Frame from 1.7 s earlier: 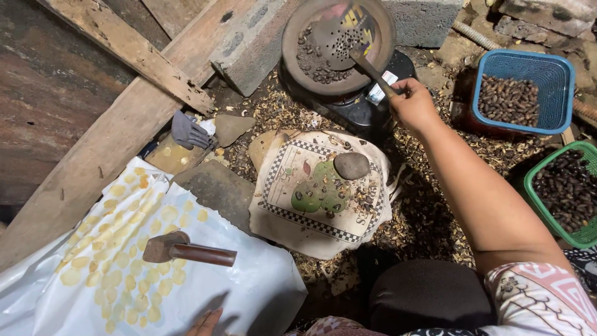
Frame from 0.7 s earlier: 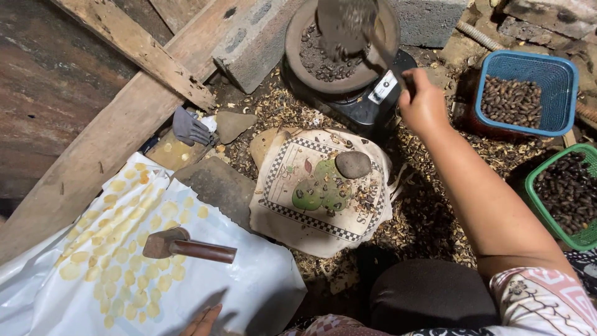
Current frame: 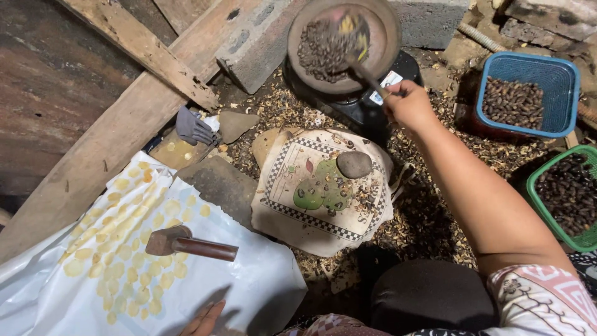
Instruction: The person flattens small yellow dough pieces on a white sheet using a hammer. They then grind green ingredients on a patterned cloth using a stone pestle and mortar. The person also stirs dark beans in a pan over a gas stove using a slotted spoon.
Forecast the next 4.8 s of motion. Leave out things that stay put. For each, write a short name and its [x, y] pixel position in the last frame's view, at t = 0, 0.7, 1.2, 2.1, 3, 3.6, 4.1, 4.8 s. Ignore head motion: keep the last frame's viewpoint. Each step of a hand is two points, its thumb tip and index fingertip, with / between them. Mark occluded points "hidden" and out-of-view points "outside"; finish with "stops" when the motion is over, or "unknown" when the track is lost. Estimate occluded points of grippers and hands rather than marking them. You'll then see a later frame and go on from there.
slotted metal spoon: [351, 54] [354, 60] [352, 22] [345, 31] [363, 33] [359, 29] [347, 37] [347, 42]
left hand: [234, 333]/[222, 304] [224, 329]/[222, 307] [230, 334]/[221, 305] [227, 335]/[222, 304] [214, 333]/[222, 305] outside/[217, 305] [224, 335]/[221, 307] outside/[218, 301]
right hand: [386, 100]/[385, 97] [385, 102]/[385, 102] [399, 98]/[398, 83] [393, 104]/[390, 89] [397, 93]/[400, 81] [405, 92]/[405, 85] [388, 102]/[388, 85] [386, 102]/[385, 88]

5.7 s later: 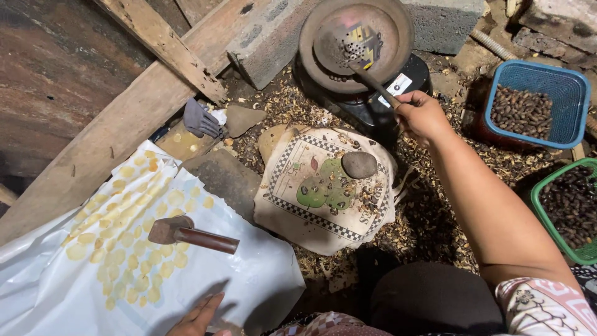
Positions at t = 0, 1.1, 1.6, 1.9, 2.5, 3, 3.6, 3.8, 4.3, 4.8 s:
slotted metal spoon: [354, 58] [353, 54] [355, 55] [353, 57] [346, 54] [365, 52] stops
round gray stone: [359, 165] [359, 165] [359, 165] [359, 165] [359, 165] [359, 165] [359, 165] [359, 165] [348, 164] [318, 180]
right hand: [400, 109]/[397, 105] [399, 109]/[404, 103] [403, 108]/[407, 101] [404, 109]/[409, 102] [416, 121]/[419, 106] [414, 94]/[420, 88] [370, 140]/[370, 137] [364, 139]/[363, 133] [340, 176]/[343, 152] [312, 192]/[310, 172]

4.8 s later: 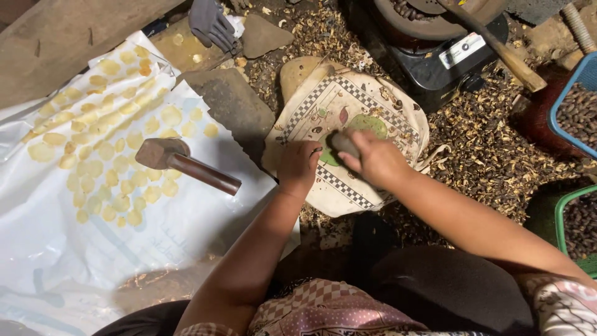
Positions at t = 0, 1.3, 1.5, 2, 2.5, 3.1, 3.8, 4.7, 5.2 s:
round gray stone: [344, 144] [348, 137] [356, 138] [361, 147] [363, 138] [366, 127] stops
brown metal hammer: [182, 162] [182, 162] [182, 162] [182, 162] [182, 162] [182, 162] [222, 166] [159, 135] [163, 158]
left hand: [323, 153]/[320, 145] [321, 155]/[322, 150] [311, 136]/[313, 135] [362, 79]/[361, 72] [350, 125]/[361, 132] outside/[2, 179] [160, 166]/[155, 157] [135, 201]/[97, 195] [143, 202]/[109, 195]
right hand: [341, 156]/[343, 134] [348, 152]/[349, 129] [349, 153]/[343, 134] [357, 153]/[361, 150] [371, 140]/[377, 129] [210, 150]/[198, 140] [215, 178]/[233, 169] [169, 156]/[188, 140] [172, 163]/[191, 150]

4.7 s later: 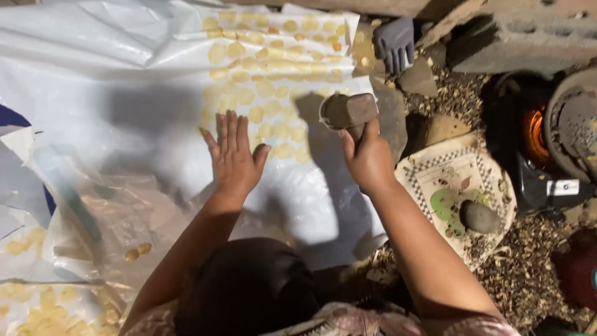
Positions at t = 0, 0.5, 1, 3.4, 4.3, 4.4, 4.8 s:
brown metal hammer: [355, 121] [334, 137] [353, 152] stops
left hand: [270, 149]/[245, 121] [273, 155]/[248, 127] [246, 162]/[222, 132] [327, 308]/[339, 271] [322, 319]/[333, 284] [322, 320]/[334, 284] [320, 322]/[337, 282]
right hand: [341, 140]/[361, 137] [330, 144]/[346, 143] [406, 263]/[406, 238] unknown

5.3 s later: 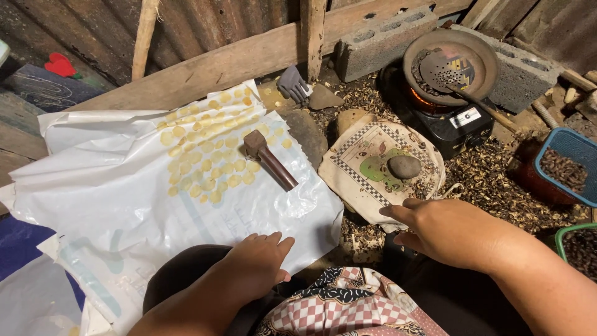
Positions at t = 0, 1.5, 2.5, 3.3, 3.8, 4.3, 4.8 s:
slotted metal spoon: [450, 82] [450, 82] [480, 64] [488, 56] [463, 83] [497, 66] [480, 70]
left hand: [286, 279]/[286, 246] [277, 273]/[276, 269] [285, 263]/[295, 247] [285, 256]/[294, 240] [284, 263]/[295, 241] [285, 262]/[294, 242] [286, 268]/[289, 245]
right hand: [400, 241]/[390, 212] [439, 142]/[450, 149] [488, 130]/[488, 117] [483, 128]/[488, 122] [463, 129]/[465, 129] [493, 130]/[493, 125] [471, 129]/[474, 126]

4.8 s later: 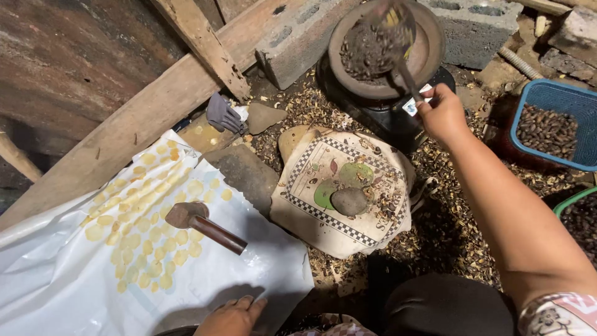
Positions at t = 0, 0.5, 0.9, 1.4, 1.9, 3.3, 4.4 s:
slotted metal spoon: [394, 50] [395, 53] [391, 52] [394, 46] [390, 62] [407, 56] [377, 72]
left hand: [260, 331]/[260, 300] [258, 330]/[261, 301] [261, 330]/[262, 301] [261, 330]/[260, 302] [257, 329]/[260, 302] [259, 331]/[260, 304] [321, 217]/[320, 223]
right hand: [420, 105]/[423, 100] [431, 114]/[431, 102] [428, 109]/[430, 104] [434, 109]/[431, 99] [419, 111]/[422, 106] [434, 106]/[441, 100] [425, 121]/[427, 113]

